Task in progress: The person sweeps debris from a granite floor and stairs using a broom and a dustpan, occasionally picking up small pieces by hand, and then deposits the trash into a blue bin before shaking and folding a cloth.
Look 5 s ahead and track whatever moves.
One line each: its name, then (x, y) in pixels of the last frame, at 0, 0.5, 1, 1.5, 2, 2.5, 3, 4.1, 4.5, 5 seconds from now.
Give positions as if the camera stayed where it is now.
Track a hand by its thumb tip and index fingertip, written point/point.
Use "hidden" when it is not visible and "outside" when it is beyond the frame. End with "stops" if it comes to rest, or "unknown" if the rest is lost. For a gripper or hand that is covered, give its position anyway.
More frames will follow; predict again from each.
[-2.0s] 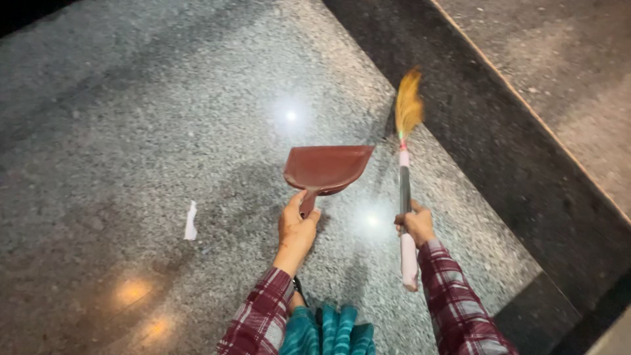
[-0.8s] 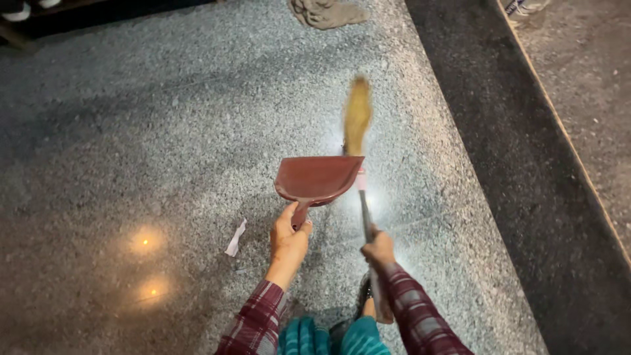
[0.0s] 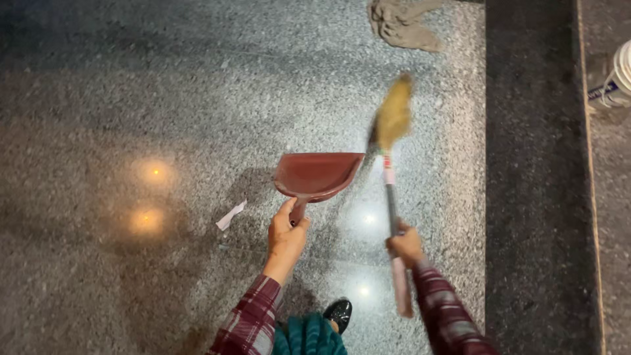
grass broom with metal handle: (389, 177) (313, 153) (293, 182) (249, 148) (219, 208) (195, 129) (126, 228) (80, 327) (138, 245) outside
maroon plastic dustpan: (314, 177) (272, 190) (229, 204) (188, 214) (143, 234) (123, 242) (96, 290) outside outside outside
left hand: (307, 218)/(295, 197) (272, 233)/(258, 215) (238, 249)/(222, 234) (203, 257)/(186, 243) (165, 274)/(147, 265) (155, 276)/(140, 271) (131, 313)/(115, 314) outside outside outside
right hand: (389, 241)/(390, 225) (360, 230)/(356, 198) (330, 244)/(324, 215) (308, 213)/(298, 182) (265, 248)/(255, 222) (255, 174)/(244, 150) (214, 244)/(194, 229) (158, 308)/(136, 295) (195, 270)/(186, 262) (136, 350)/(116, 333)

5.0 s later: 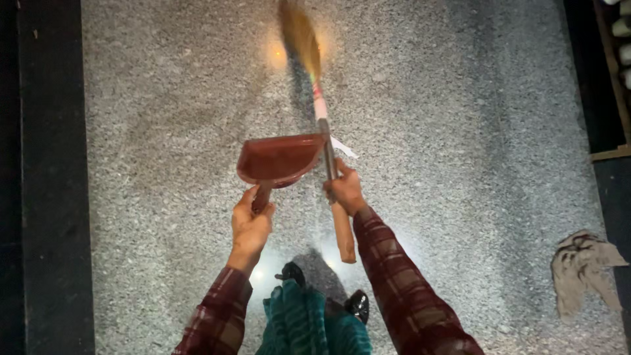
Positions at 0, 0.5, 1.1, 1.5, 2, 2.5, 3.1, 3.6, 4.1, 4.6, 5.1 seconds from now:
grass broom with metal handle: (321, 113) (365, 193) (351, 134) (297, 170) (311, 174) (347, 121) (312, 179) (273, 144) (281, 166) (251, 137) (174, 153)
maroon plastic dustpan: (277, 162) (269, 160) (244, 187) (248, 192) (260, 192) (267, 194) (260, 198) (241, 196) (222, 196) (192, 197) (154, 205)
long white paper strip: (343, 148) (343, 148) (343, 148) (343, 148) (343, 148) (252, 56) (272, 19) stops
left hand: (273, 206)/(264, 187) (265, 207)/(257, 189) (244, 232)/(235, 216) (248, 237)/(235, 220) (261, 235)/(250, 216) (268, 239)/(257, 222) (261, 240)/(250, 223) (242, 241)/(231, 223) (223, 243)/(213, 225) (198, 242)/(186, 225) (170, 251)/(155, 235)
right hand: (326, 187)/(333, 160) (343, 244)/(350, 235) (341, 203)/(345, 184) (304, 237)/(301, 214) (379, 219)/(353, 211) (384, 193)/(369, 169) (366, 222)/(352, 215) (328, 214)/(306, 205) (332, 214)/(314, 202) (314, 204)/(293, 190) (264, 188)/(252, 186)

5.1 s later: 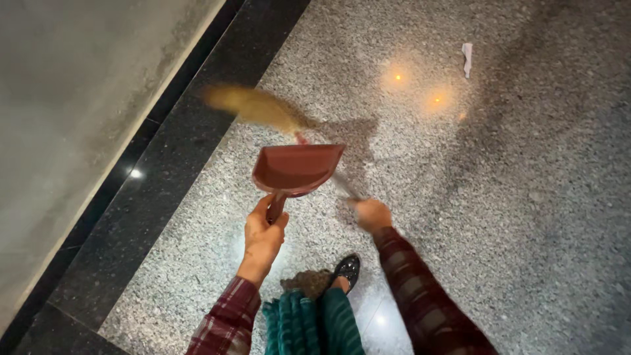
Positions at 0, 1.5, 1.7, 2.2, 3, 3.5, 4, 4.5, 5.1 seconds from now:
grass broom with metal handle: (304, 141) (353, 118) (331, 147) (381, 92) (384, 79) (372, 80) (338, 69) (397, 76) (376, 137)
maroon plastic dustpan: (295, 170) (293, 125) (293, 116) (291, 106) (283, 98) (283, 92) (291, 85) (300, 85) (327, 87)
left hand: (286, 215)/(278, 195) (285, 164)/(278, 149) (285, 153)/(277, 137) (284, 143)/(277, 128) (277, 135)/(267, 120) (277, 130)/(269, 119) (283, 122)/(279, 109) (291, 121)/(284, 105) (310, 119)/(310, 107)
right hand: (358, 210)/(347, 202) (385, 192)/(371, 172) (364, 191)/(349, 177) (369, 166)/(370, 142) (360, 151)/(366, 127) (371, 141)/(370, 123) (345, 141)/(342, 119) (386, 132)/(388, 114) (393, 207)/(385, 185)

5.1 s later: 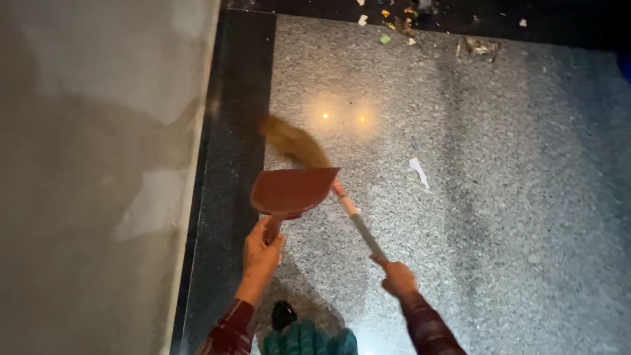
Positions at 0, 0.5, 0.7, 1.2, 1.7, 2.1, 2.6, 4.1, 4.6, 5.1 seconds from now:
grass broom with metal handle: (348, 205) (368, 165) (345, 221) (420, 182) (394, 250) (438, 191) (441, 266) (332, 137) (348, 136) (302, 135)
maroon plastic dustpan: (291, 192) (303, 196) (312, 197) (324, 202) (360, 204) (365, 215) (378, 209) (319, 156) (280, 132) (273, 92)
long white paper strip: (419, 173) (419, 173) (419, 173) (419, 173) (419, 173) (435, 179) (440, 121) stops
left hand: (283, 235)/(278, 218) (290, 239)/(286, 221) (301, 234)/(294, 213) (308, 244)/(302, 225) (342, 243)/(337, 223) (347, 251)/(344, 232) (358, 244)/(354, 224) (301, 196)/(298, 178) (266, 168)/(262, 150) (259, 130)/(253, 115)
right hand: (389, 278)/(373, 255) (383, 250)/(376, 224) (394, 301)/(373, 273) (438, 257)/(427, 232) (444, 338)/(422, 304) (452, 279)/(441, 249) outside/(479, 326) (368, 234)/(354, 209) (361, 210)/(354, 185) (335, 176)/(319, 163)

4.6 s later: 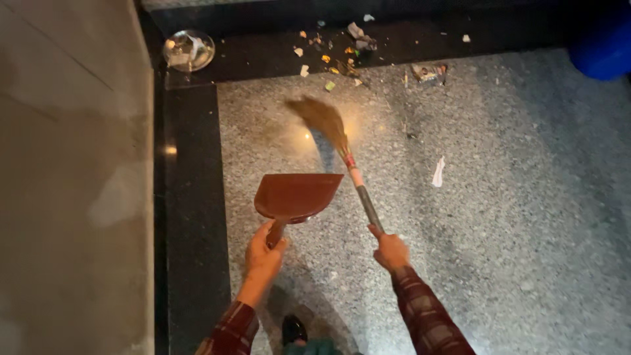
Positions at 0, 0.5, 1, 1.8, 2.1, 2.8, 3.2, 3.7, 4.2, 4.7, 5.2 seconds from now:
grass broom with metal handle: (356, 177) (311, 186) (326, 122) (308, 117) (295, 106) (317, 113) (313, 115) (383, 124) (384, 167) (368, 182) (402, 148)
maroon plastic dustpan: (295, 197) (281, 162) (288, 137) (261, 122) (250, 124) (251, 129) (262, 126) (296, 133) (328, 145) (354, 153) (387, 158)
torn cream paper piece: (305, 71) (305, 71) (305, 71) (305, 71) (305, 71) (305, 71) (305, 71) (305, 71) (305, 71) (324, 76) (324, 105)
small green matchbox: (329, 86) (329, 86) (329, 86) (329, 86) (329, 86) (329, 86) (329, 86) (329, 86) (365, 88) (397, 71) (397, 71)
left hand: (287, 237)/(279, 218) (275, 200)/(265, 185) (291, 170)/(280, 158) (260, 146)/(251, 133) (247, 150)/(235, 138) (247, 156)/(235, 141) (254, 153)/(245, 141) (289, 162)/(282, 149) (316, 176)/(312, 161) (340, 183)/(338, 166) (376, 183)/(373, 166)
right hand: (383, 251)/(371, 226) (350, 219)/(332, 209) (366, 186)/(350, 165) (333, 168)/(323, 151) (311, 172)/(303, 150) (311, 179)/(311, 156) (329, 169)/(322, 150) (372, 192)/(374, 167) (402, 237)/(395, 212) (395, 239)/(381, 213) (430, 242)/(420, 213)

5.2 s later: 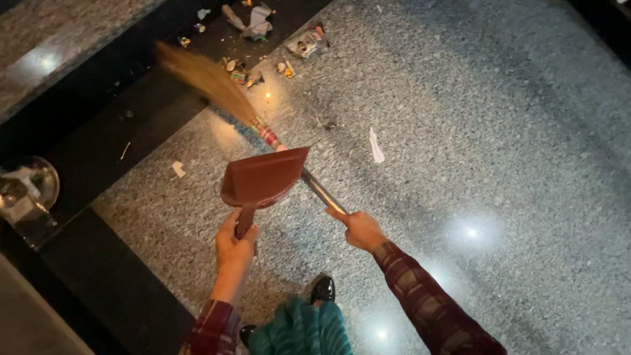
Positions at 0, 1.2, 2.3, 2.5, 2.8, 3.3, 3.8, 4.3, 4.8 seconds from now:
grass broom with metal handle: (281, 148) (281, 135) (264, 123) stops
maroon plastic dustpan: (262, 179) (250, 102) (288, 131) (289, 127) stops
wooden matchstick: hidden hidden hidden hidden (347, 132) (355, 136) (343, 130) (331, 124) (319, 122)
left hand: (255, 225)/(243, 207) (247, 146)/(235, 128) (246, 142)/(245, 137) (251, 138)/(246, 130) (305, 128)/(296, 121) (352, 145)/(349, 141) (348, 141)/(348, 138) (327, 126)/(328, 125) (315, 124)/(315, 125)
right hand: (353, 232)/(328, 210) (343, 166)/(332, 152) (342, 155)/(339, 151) (356, 143)/(354, 140) (392, 147)/(392, 144) (409, 171)/(412, 171) (394, 152)/(397, 151) (364, 116)/(365, 115) (356, 118)/(361, 119)

